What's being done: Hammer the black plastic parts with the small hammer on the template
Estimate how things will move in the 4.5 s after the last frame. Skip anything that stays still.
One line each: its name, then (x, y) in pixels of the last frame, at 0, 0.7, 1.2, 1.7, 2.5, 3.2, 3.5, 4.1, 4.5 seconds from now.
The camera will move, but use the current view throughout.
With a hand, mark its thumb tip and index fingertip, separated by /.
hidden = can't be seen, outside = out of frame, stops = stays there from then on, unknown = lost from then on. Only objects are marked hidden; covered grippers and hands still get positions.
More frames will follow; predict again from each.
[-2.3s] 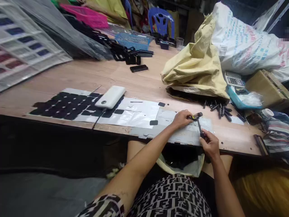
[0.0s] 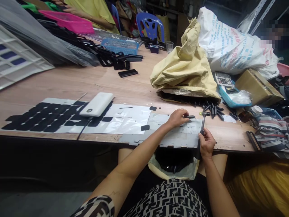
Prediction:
small hammer: (202, 128) (199, 129) (196, 129) (201, 128) (210, 128) (210, 127) (209, 127) (198, 131) (198, 130)
left hand: (188, 119)/(188, 117) (186, 123)/(188, 120) (186, 123)/(187, 120) (187, 123)/(187, 121) (192, 131)/(191, 127) (203, 112)/(203, 111) (191, 120)/(191, 118) (187, 123)/(188, 121) (187, 123)/(189, 121)
right hand: (199, 133)/(201, 127) (198, 138)/(199, 130) (195, 138)/(195, 130) (200, 133)/(201, 127) (206, 131)/(209, 126) (207, 131)/(209, 126) (205, 131)/(208, 126) (198, 138)/(198, 131) (198, 138)/(198, 131)

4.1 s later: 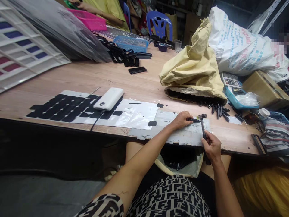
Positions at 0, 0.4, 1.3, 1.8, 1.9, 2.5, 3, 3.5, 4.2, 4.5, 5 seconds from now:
black plastic part: (194, 121) (195, 120) (194, 129) (179, 143) hidden hidden hidden hidden hidden hidden hidden
black plastic part: hidden hidden hidden hidden hidden hidden (193, 111) (193, 122) (193, 121) (190, 120) (191, 129)
left hand: (192, 122)/(194, 120) (192, 122)/(194, 120) (192, 131)/(193, 128) (184, 152)/(184, 148) (187, 139)/(186, 136) (191, 100)/(189, 101) (192, 115)/(190, 114) (193, 125)/(192, 122) (193, 123)/(193, 121) (193, 123)/(193, 122) (193, 131)/(193, 127)
right hand: (203, 138)/(203, 130) (202, 137)/(203, 130) (203, 134)/(203, 128) (203, 135)/(204, 128) (203, 134)/(204, 128) (203, 134)/(203, 128) (203, 134)/(204, 127) (203, 134)/(204, 127) (203, 139)/(203, 132) (200, 139)/(199, 132) (205, 132)/(206, 127)

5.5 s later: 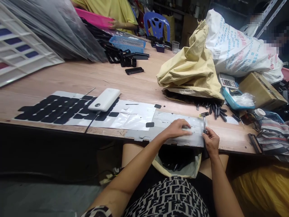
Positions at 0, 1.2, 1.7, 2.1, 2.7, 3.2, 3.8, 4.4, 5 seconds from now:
small hammer: (205, 127) (205, 128) (200, 131) (198, 131) (203, 129) stops
black plastic part: hidden (190, 121) (190, 121) (188, 120) (191, 129) hidden hidden hidden hidden
black plastic part: hidden hidden hidden hidden hidden hidden hidden (173, 104) (192, 120)
left hand: (192, 134)/(191, 130) (190, 124)/(191, 121) (190, 123)/(191, 121) (190, 123)/(191, 121) (191, 127)/(190, 130) (187, 157)/(188, 149) (170, 95)/(166, 93) (172, 109)/(171, 108) (189, 122)/(189, 119)
right hand: (203, 133)/(204, 127) (203, 134)/(204, 128) (200, 139)/(201, 132) (197, 139)/(197, 131) (201, 134)/(203, 128) stops

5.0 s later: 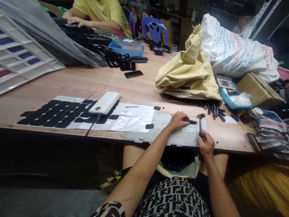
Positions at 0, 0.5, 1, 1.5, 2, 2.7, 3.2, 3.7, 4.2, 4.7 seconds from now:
black plastic part: hidden hidden hidden hidden hidden hidden (185, 115) (191, 122) (188, 121) (188, 121)
left hand: (188, 123)/(188, 120) (189, 124)/(189, 121) (189, 123)/(189, 121) (190, 122)/(189, 122) (181, 158)/(185, 151) (170, 99)/(168, 98) (183, 118)/(183, 117) (189, 124)/(189, 122) stops
right hand: (199, 136)/(201, 129) (198, 138)/(199, 131) (195, 138)/(195, 130) (203, 131)/(203, 126) (202, 132)/(203, 126) (201, 132)/(202, 127) (201, 132)/(203, 127) (201, 133)/(202, 128) (198, 140)/(198, 133) (197, 139)/(197, 132)

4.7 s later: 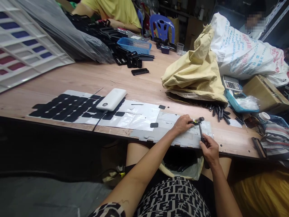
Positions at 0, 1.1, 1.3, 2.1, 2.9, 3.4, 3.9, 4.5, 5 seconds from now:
small hammer: (201, 133) (207, 133) (206, 132) (207, 133) (208, 131) (208, 131) (208, 132) (208, 131) (206, 134)
left hand: (193, 124)/(194, 124) (192, 127)/(189, 128) (191, 128)/(189, 128) (192, 129)/(189, 130) (176, 158)/(175, 158) (202, 116)/(201, 116) unknown
right hand: (201, 141)/(201, 133) (205, 137)/(207, 131) (204, 138)/(206, 131) (206, 139)/(207, 133) (207, 138)/(207, 131) (207, 138)/(208, 132) (207, 139)/(207, 132) (206, 138)/(208, 131) (206, 143)/(206, 135)

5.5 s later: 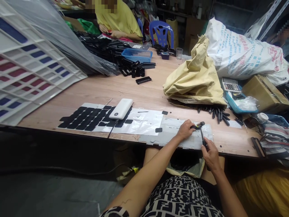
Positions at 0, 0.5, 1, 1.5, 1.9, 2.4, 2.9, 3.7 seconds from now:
small hammer: (203, 137) (199, 136) (208, 129) (208, 129) (207, 128) (208, 129) (207, 131) (199, 136)
black plastic part: hidden hidden hidden hidden hidden (195, 114) (195, 126) (191, 126)
left hand: (194, 129)/(196, 127) (194, 129)/(194, 121) (195, 128)/(196, 128) (186, 165)/(188, 160) (198, 119)/(196, 117) (195, 118)/(194, 117) (193, 128)/(194, 126) (193, 128)/(194, 126)
right hand: (203, 145)/(203, 137) (200, 144)/(200, 137) (206, 134)/(207, 128) (206, 134)/(207, 129) (206, 134)/(206, 129) (207, 134)/(206, 129) (206, 137)/(206, 131) (201, 144)/(199, 136)

